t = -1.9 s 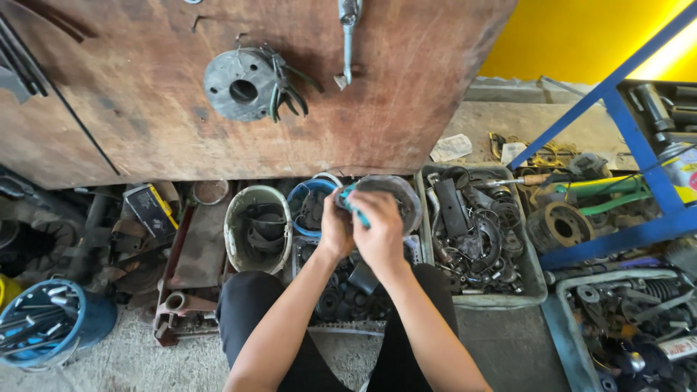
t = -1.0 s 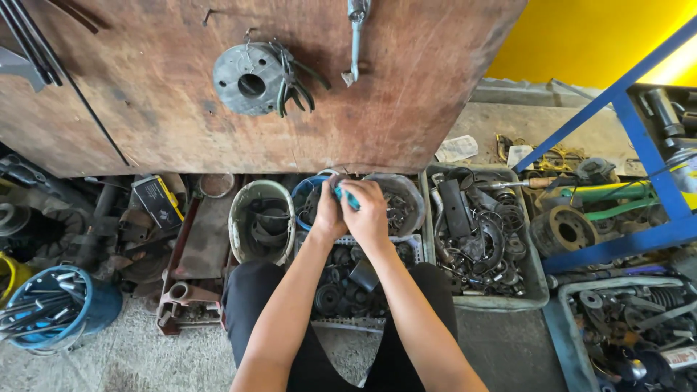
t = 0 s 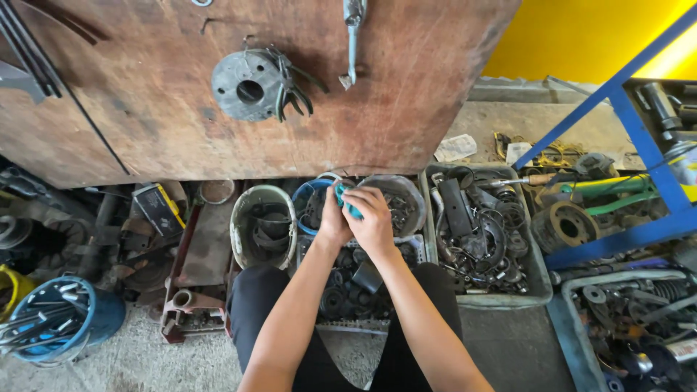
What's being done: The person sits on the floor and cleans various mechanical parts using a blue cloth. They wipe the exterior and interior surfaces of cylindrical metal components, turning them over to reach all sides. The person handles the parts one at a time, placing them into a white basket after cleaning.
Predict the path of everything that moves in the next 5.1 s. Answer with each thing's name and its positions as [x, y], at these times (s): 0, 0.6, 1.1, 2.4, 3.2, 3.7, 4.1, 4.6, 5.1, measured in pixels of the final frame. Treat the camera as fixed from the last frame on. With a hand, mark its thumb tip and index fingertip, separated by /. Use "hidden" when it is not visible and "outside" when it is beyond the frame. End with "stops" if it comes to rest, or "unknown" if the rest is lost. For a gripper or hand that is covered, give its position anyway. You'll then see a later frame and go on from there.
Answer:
blue cloth: [346, 200] [350, 200] [350, 200] [344, 286] [350, 289] [358, 238] [379, 196] [372, 204] [359, 221]
small dark metal part: [340, 189] [340, 192] [341, 193] [338, 276] hidden hidden hidden hidden hidden
round dark disc with center hole: hidden hidden hidden hidden [336, 290] [338, 237] [357, 178] [351, 171] [340, 185]
left hand: [334, 185]/[350, 185] [335, 186]/[352, 192] [334, 182]/[352, 184] [344, 295]/[324, 281] [339, 296]/[324, 292] [342, 239]/[328, 234] [352, 193]/[341, 181] [318, 160]/[347, 149] [312, 161]/[348, 158]
right hand: [344, 204]/[345, 196] [351, 203]/[350, 192] [347, 203]/[348, 192] [344, 290]/[345, 279] [347, 293]/[350, 283] [356, 239]/[356, 232] [376, 195]/[377, 183] [370, 203]/[365, 193] [357, 222]/[365, 208]

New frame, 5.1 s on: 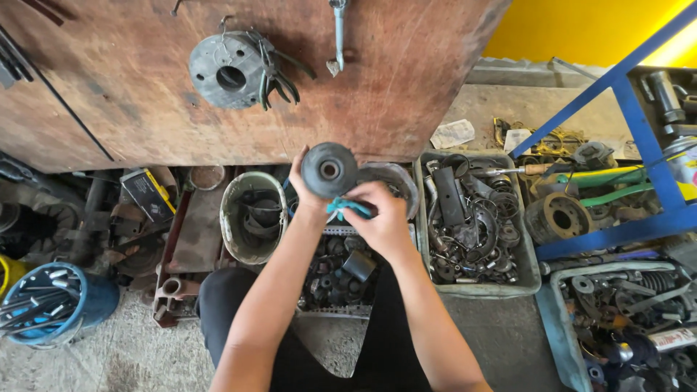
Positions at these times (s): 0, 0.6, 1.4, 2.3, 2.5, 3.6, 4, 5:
blue cloth: [345, 207] [317, 168] [345, 159] [349, 175] [330, 194] [331, 191] [329, 194] [337, 185]
round dark disc with center hole: [329, 170] [336, 175] [347, 188] [344, 187] [348, 181] [341, 176] [348, 177] [342, 195]
left hand: [302, 146]/[337, 143] [323, 165]/[345, 165] [330, 165]/[344, 164] [327, 165]/[339, 164] [322, 161]/[332, 167] [323, 160]/[346, 165] [324, 161]/[341, 167] [330, 164]/[351, 166]
right hand: [343, 208]/[351, 195] [331, 187]/[318, 171] [357, 173]/[350, 158] [362, 185]/[347, 156] [345, 200]/[323, 183] [346, 194]/[326, 176] [341, 203]/[321, 186] [352, 190]/[336, 166]

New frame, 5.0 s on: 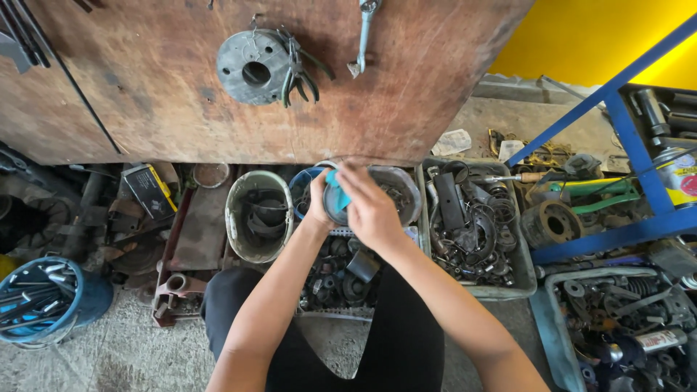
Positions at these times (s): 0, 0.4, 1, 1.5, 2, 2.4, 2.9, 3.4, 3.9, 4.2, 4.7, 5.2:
blue cloth: [339, 192] [349, 184] [331, 200] [328, 211] [337, 202] [329, 196] [347, 182] [334, 175] [337, 184] [354, 185] [389, 161] [351, 188]
round dark disc with center hole: [340, 201] [344, 199] [338, 185] [333, 188] [333, 188] [333, 194] [337, 196] [328, 192] [330, 191] [338, 189] stops
left hand: [328, 170]/[349, 173] [333, 169]/[352, 171] [312, 171]/[335, 166] [311, 175]/[335, 173] [309, 172]/[333, 168] [322, 173]/[342, 174] [324, 172]/[336, 170] [313, 168]/[335, 163] [315, 173]/[336, 167] [316, 169]/[339, 164] [319, 170]/[347, 165] [322, 173]/[344, 166]
right hand: [353, 197]/[339, 173] [366, 190]/[350, 167] [342, 220]/[328, 202] [347, 231]/[331, 215] [355, 212]/[338, 203] [342, 201]/[324, 181] [366, 193]/[353, 167] [352, 194]/[344, 163] [347, 212]/[343, 179] [370, 199]/[356, 180] [406, 165]/[397, 158] [369, 201]/[348, 170]

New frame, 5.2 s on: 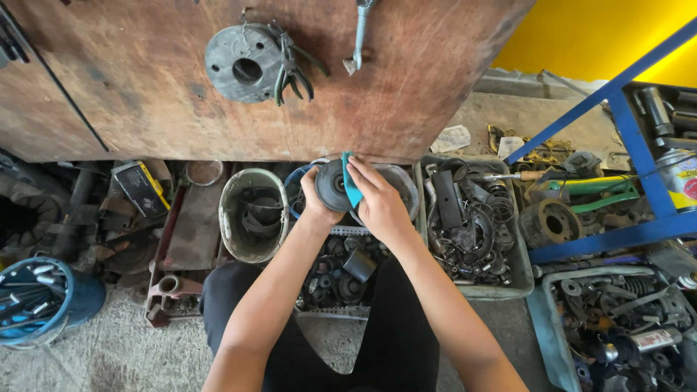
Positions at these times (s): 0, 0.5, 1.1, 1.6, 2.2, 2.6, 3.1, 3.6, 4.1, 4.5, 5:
blue cloth: [351, 182] [350, 187] [351, 183] [346, 193] [337, 192] [337, 185] [325, 193] [353, 198] [395, 165] [394, 160] [377, 156]
round dark disc with center hole: [339, 185] [340, 185] [340, 187] [335, 184] [329, 180] [335, 181] [335, 179] [336, 176] [373, 167] [372, 170] [370, 175]
left hand: [321, 166]/[343, 159] [320, 166]/[344, 162] [321, 167]/[343, 165] [312, 169]/[336, 163] [310, 166]/[332, 163] [323, 167]/[335, 170] [322, 167]/[335, 168] [314, 165]/[334, 158] [356, 161]/[364, 148] [369, 173]/[373, 149] [367, 175]/[374, 161]
right hand: [368, 195]/[348, 163] [368, 199]/[353, 160] [366, 197]/[354, 160] [358, 213]/[349, 177] [345, 220]/[334, 186] [350, 192]/[346, 155] [333, 205]/[323, 170] [369, 210]/[351, 181] [400, 169]/[402, 142] [398, 167]/[398, 150] [376, 171]/[377, 154]

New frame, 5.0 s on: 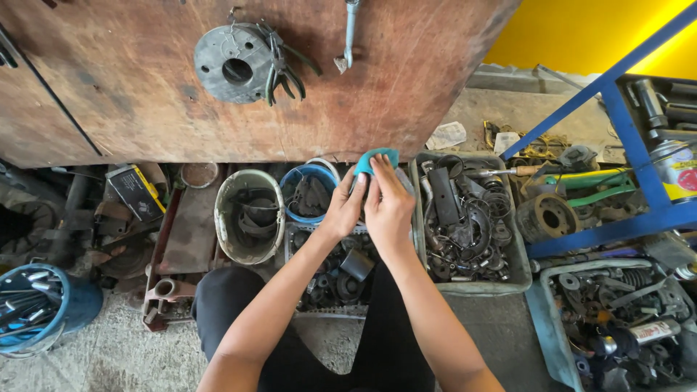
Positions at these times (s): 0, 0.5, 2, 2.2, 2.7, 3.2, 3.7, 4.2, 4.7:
blue cloth: [375, 160] [367, 166] [395, 183] [386, 185] [367, 200] [359, 191] [379, 180] [379, 189] [361, 229]
round dark disc with center hole: [369, 179] hidden [366, 186] [368, 184] [360, 208] [354, 204] [364, 181] [363, 180] [350, 222]
left hand: [366, 179]/[373, 164] [358, 176]/[365, 165] [340, 169]/[368, 171] [351, 168]/[377, 182] [350, 177]/[363, 184] [354, 178]/[359, 206] [343, 168]/[356, 169] [349, 174]/[355, 161] [347, 212]/[346, 208]
right hand: [374, 176]/[374, 158] [364, 182]/[360, 169] [396, 180]/[395, 168] [396, 184]/[401, 168] [369, 207]/[370, 198] [364, 194]/[365, 187] [383, 190]/[382, 181] [375, 202]/[371, 191] [356, 231]/[355, 226]

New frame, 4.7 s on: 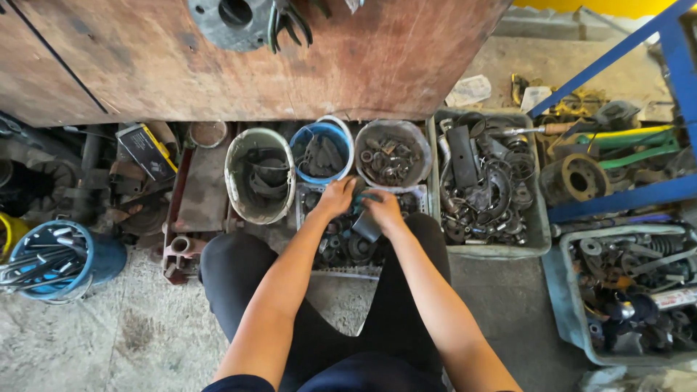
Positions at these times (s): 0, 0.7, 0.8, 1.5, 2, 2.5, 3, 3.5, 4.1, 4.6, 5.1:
blue cloth: [368, 197] hidden hidden hidden [378, 217] [374, 184] [356, 119] [300, 129] [277, 126] [285, 141] [289, 128]
round dark disc with center hole: [356, 189] [360, 220] [360, 224] [364, 249] [364, 249] [364, 249] [364, 249] [364, 249] hidden hidden hidden
hollow metal cylinder: [368, 226] [368, 226] [368, 226] [368, 226] [358, 213] [349, 147] [338, 137] [297, 135] [271, 137] [287, 140] [301, 136]
left hand: [354, 179]/[353, 174] [333, 236]/[331, 237] [334, 232]/[330, 233] [347, 244]/[346, 234] [346, 197]/[350, 206] [328, 131]/[363, 128] [331, 117]/[345, 92] [283, 109]/[308, 76] [254, 116]/[291, 84] [272, 118]/[313, 95] [295, 114]/[332, 94]
right hand: [362, 199]/[362, 193] [377, 216]/[375, 219] [378, 217]/[384, 221] [365, 220]/[383, 233] [366, 217]/[373, 216] [355, 185]/[357, 160] [361, 126]/[355, 101] [285, 178]/[318, 112] [233, 197]/[269, 138] [249, 205]/[278, 161] [258, 155]/[317, 107]

